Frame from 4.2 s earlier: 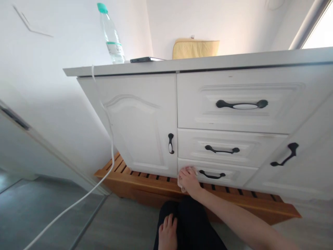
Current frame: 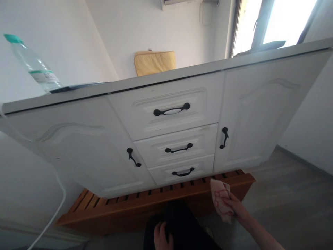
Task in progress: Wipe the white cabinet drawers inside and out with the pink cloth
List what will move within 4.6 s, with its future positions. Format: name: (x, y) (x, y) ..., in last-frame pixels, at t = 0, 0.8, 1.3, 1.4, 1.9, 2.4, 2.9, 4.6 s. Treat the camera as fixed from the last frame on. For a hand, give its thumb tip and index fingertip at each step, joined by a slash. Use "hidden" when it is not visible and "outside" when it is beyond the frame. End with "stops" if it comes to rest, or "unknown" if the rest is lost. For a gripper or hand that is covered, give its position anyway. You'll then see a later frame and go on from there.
pink cloth: (221, 199) (223, 224) (228, 233) (225, 230) (217, 230) (210, 221) (197, 207) (221, 193)
left hand: (170, 232)/(169, 222) (230, 237)/(221, 213) (217, 226)/(216, 214) (212, 218)/(214, 210) (201, 211)/(210, 212) (199, 210)/(199, 205) (195, 205)/(196, 203) (180, 172)/(178, 161)
right hand: (221, 196)/(216, 192) (228, 243)/(221, 217) (237, 220)/(229, 217) (236, 215)/(227, 215) (227, 214)/(220, 216) (221, 218)/(216, 202) (200, 223)/(195, 216) (219, 198)/(221, 196)

